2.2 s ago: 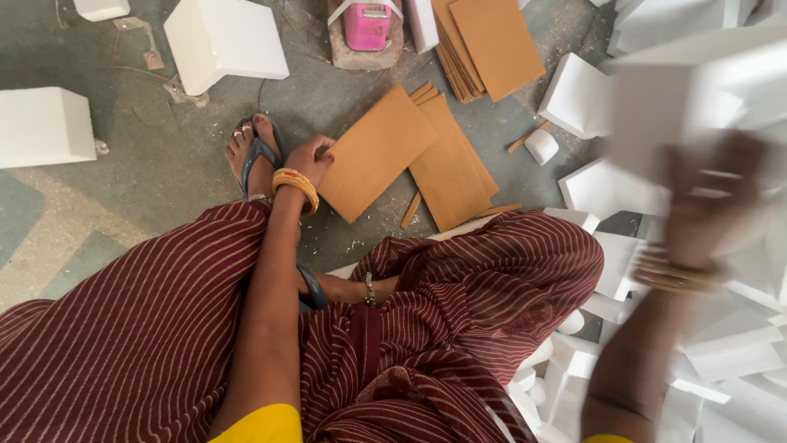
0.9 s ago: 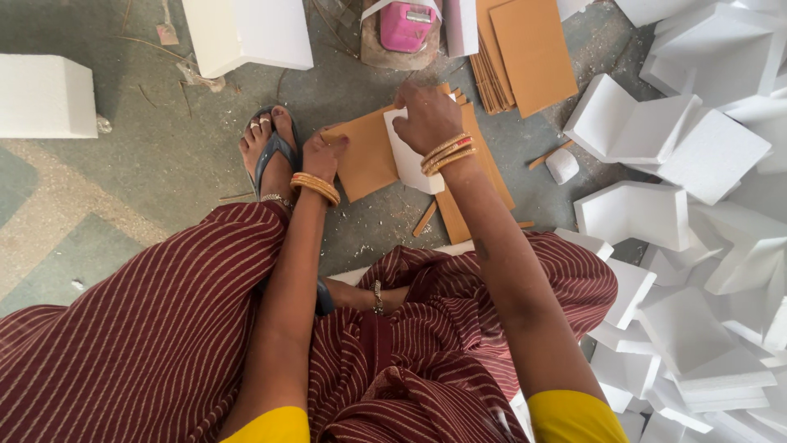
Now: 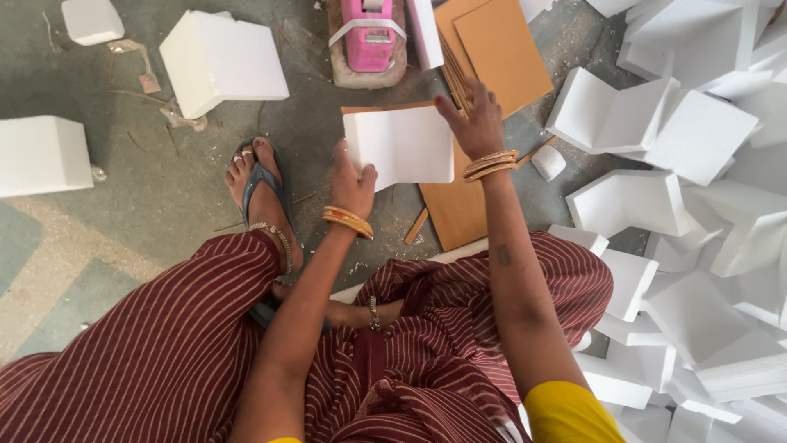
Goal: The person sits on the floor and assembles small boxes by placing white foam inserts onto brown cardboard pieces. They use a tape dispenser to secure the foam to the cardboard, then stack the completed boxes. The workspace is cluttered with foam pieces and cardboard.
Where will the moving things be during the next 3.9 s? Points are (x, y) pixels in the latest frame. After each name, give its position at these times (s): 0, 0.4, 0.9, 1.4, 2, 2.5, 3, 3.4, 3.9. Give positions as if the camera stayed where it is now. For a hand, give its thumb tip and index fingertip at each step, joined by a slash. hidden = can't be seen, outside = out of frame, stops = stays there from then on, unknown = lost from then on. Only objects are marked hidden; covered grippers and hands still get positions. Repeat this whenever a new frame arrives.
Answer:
white L-shaped foam piece: (400, 145) (396, 147) (385, 140) (369, 163) (385, 157) (351, 195) (341, 178) (344, 184) (374, 147)
long brown cardboard sheet: (387, 107) (392, 108) (366, 126) hidden hidden hidden hidden hidden hidden
short brown cardboard sheet: (503, 54) (503, 54) (503, 54) (503, 54) (500, 31) (390, 165) (381, 168) (391, 176) (378, 191)
left hand: (369, 165)/(348, 140) (369, 167)/(349, 145) (364, 174)/(345, 160) (361, 146)/(346, 122) (373, 141)/(365, 120) (372, 142)/(370, 129) (366, 113)/(364, 142) (364, 115)/(367, 128) (379, 181)/(365, 130)
right hand: (434, 100)/(461, 81) (433, 133)/(449, 130) (414, 180)/(427, 140) (386, 183)/(406, 173) (473, 68)/(526, 10) (373, 194)/(420, 148) (392, 189)/(409, 163) (414, 197)/(423, 175) (401, 188)/(401, 172)

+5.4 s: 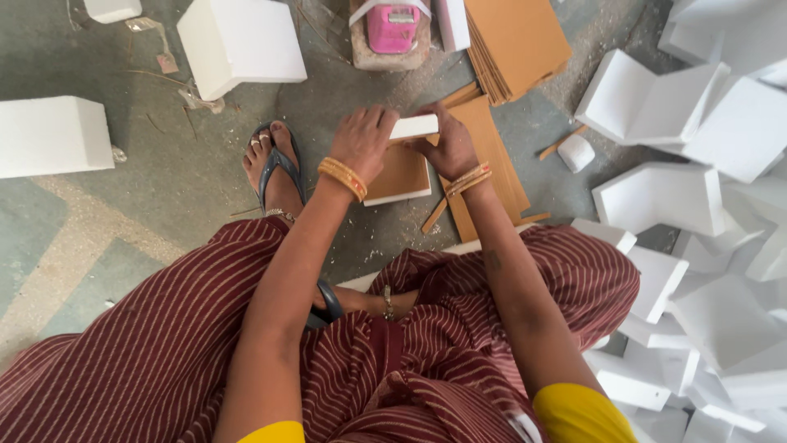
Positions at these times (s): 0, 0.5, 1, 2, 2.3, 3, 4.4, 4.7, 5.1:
white L-shaped foam piece: (403, 141) (391, 143) (390, 132) (402, 135) (393, 120) (384, 107) (401, 97) (401, 102) (397, 104)
short brown cardboard sheet: (398, 175) (398, 175) (394, 171) (398, 171) (390, 154) (380, 132) (389, 134) stops
left hand: (382, 144)/(395, 117) (395, 150)/(350, 121) (390, 147)/(352, 112) (392, 140)/(383, 118) (375, 123)/(369, 83) (373, 116)/(361, 88) (378, 105)/(377, 75) (371, 105)/(378, 85) (374, 109)/(380, 90)
right hand: (406, 144)/(419, 113) (405, 148)/(416, 122) (402, 147)/(421, 120) (401, 143)/(418, 115) (395, 125)/(411, 97) (425, 93)/(418, 66) (401, 114)/(436, 83) (437, 82)/(452, 34) (404, 48)/outside

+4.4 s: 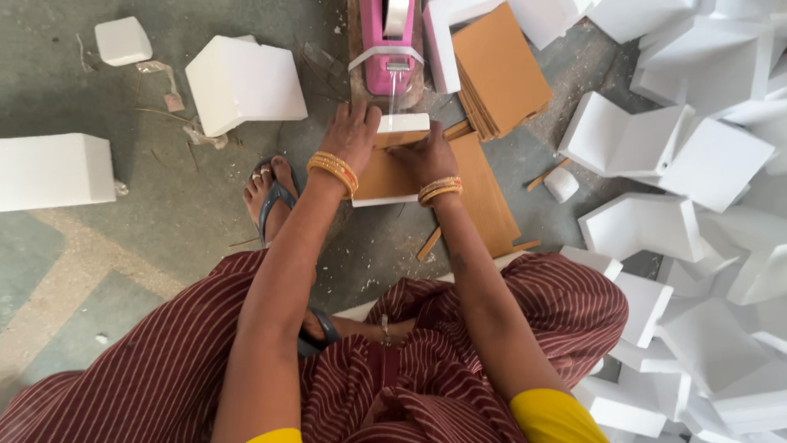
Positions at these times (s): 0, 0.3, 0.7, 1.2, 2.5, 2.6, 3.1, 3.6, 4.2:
white L-shaped foam piece: (396, 135) (396, 141) (392, 142) (398, 160) (404, 158) (404, 162) (387, 133) (389, 127) (378, 148)
short brown cardboard sheet: (386, 172) (392, 174) (391, 175) (395, 188) (396, 188) (399, 193) (396, 163) (402, 151) (355, 169)
left hand: (374, 143)/(373, 116) (368, 144)/(375, 126) (370, 147)/(376, 130) (373, 161)/(378, 146) (384, 161)/(386, 142) (384, 162)/(386, 143) (358, 160)/(335, 146) (350, 138)/(329, 121) (360, 189)/(355, 187)
right hand: (396, 150)/(428, 122) (430, 123)/(443, 81) (398, 93)/(418, 41) (398, 124)/(408, 78) (398, 166)/(416, 128) (397, 167)/(414, 131) (406, 171)/(444, 125) (406, 161)/(437, 133) (398, 179)/(404, 126)

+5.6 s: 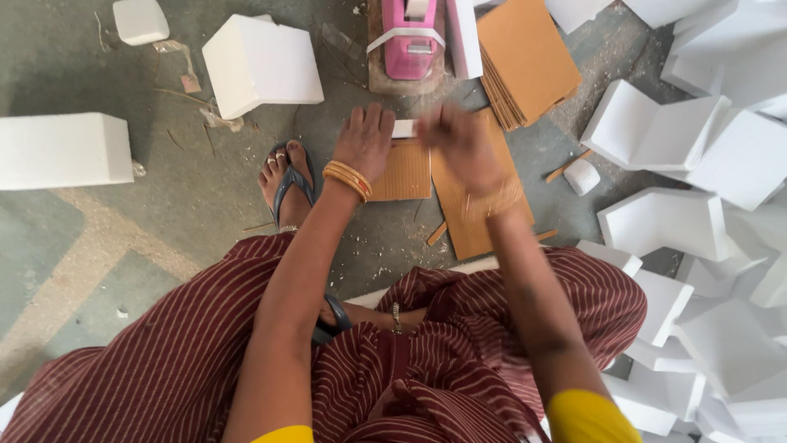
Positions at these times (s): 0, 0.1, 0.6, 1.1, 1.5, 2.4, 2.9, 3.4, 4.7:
white L-shaped foam piece: (401, 138) (408, 131) (412, 125) (414, 133) (413, 138) (430, 190) (434, 161) (421, 142) (418, 134)
short brown cardboard sheet: (400, 172) (400, 169) (399, 170) (407, 169) (407, 172) (421, 218) (422, 202) (422, 174) hidden
left hand: (387, 139)/(385, 117) (388, 140)/(386, 116) (386, 134)/(389, 107) (388, 141)/(391, 119) (391, 140)/(393, 125) (411, 184)/(416, 166) (411, 170)/(415, 146) (401, 154)/(385, 136) (393, 140)/(383, 111)
right hand: (421, 121)/(421, 122) (420, 161)/(419, 159) (414, 140)/(428, 141) (446, 116)/(457, 77) (418, 76)/(438, 30) (439, 160)/(449, 123) (430, 177)/(453, 133) (429, 167)/(452, 136) (425, 70)/(427, 77)

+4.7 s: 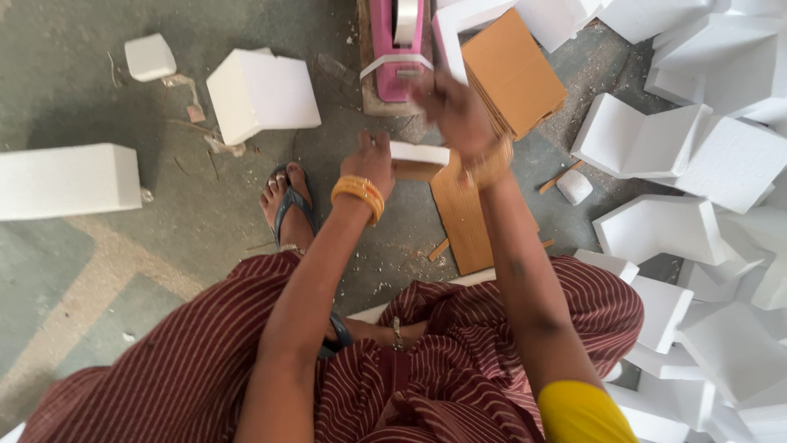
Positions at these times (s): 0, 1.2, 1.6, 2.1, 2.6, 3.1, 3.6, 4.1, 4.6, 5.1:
white L-shaped foam piece: (412, 158) (412, 154) (409, 158) (413, 187) (415, 212) (409, 206) (397, 190) (430, 258) outside hidden
long brown cardboard sheet: (416, 171) hidden hidden (404, 166) (410, 191) (409, 188) (400, 175) (418, 249) outside hidden
left hand: (389, 164)/(379, 137) (388, 163)/(383, 138) (389, 166)/(384, 146) (392, 193)/(400, 172) (402, 206)/(415, 192) (385, 201)/(402, 187) (379, 196)/(384, 173) (354, 232)/(354, 192) (355, 227)/(350, 201) (331, 49)/(318, 32)
right hand: (414, 99)/(416, 104) (444, 112)/(447, 81) (405, 98)/(420, 49) (414, 157)/(426, 117) (416, 173)/(436, 131) (404, 175)/(406, 161) (430, 161)/(419, 171) (454, 235)/(452, 211) (739, 95)/(774, 78) (473, 155)/(480, 139)

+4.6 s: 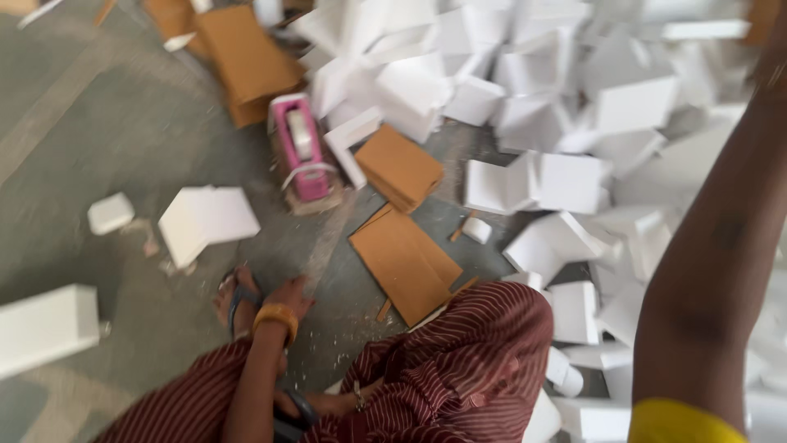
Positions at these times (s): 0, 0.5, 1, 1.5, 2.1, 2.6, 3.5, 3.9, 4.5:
stack of brown cardboard sheets: (243, 52) (243, 52) (243, 52) (251, 65) (255, 59) (241, 48) (382, 180) (340, 241) (337, 231)
left hand: (313, 299)/(305, 279) (253, 163)/(242, 155) (230, 75)/(209, 78) (232, 85)/(213, 84) (230, 86)/(204, 74) (207, 65)/(168, 57) (347, 236)/(328, 193) (328, 252)/(317, 234) (330, 255)/(298, 223)
right hand: (556, 116)/(572, 99) (390, 211)/(394, 198) (372, 208)/(372, 198) (372, 225)/(372, 215) (370, 225)/(370, 215) (369, 226)/(367, 213) (382, 229)/(376, 214) (353, 265)/(346, 213) (352, 257)/(352, 211)

